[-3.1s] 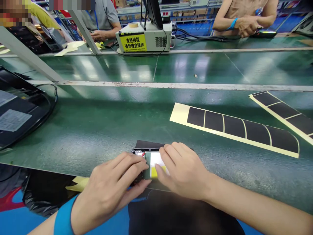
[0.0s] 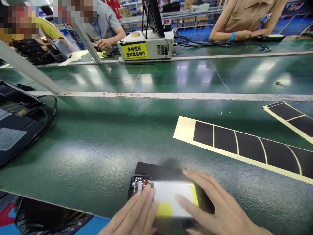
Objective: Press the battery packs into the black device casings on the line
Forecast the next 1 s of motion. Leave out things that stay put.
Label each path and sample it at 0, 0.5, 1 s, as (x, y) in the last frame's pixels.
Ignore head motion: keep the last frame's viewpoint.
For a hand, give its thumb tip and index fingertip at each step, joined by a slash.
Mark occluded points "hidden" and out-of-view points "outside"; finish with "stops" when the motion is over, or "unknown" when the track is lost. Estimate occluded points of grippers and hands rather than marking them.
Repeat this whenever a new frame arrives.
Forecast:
black device casing with white battery pack: (167, 198) (160, 208) (159, 215)
right hand: (190, 216)/(180, 197) (170, 200)/(162, 186) (163, 199)/(153, 192)

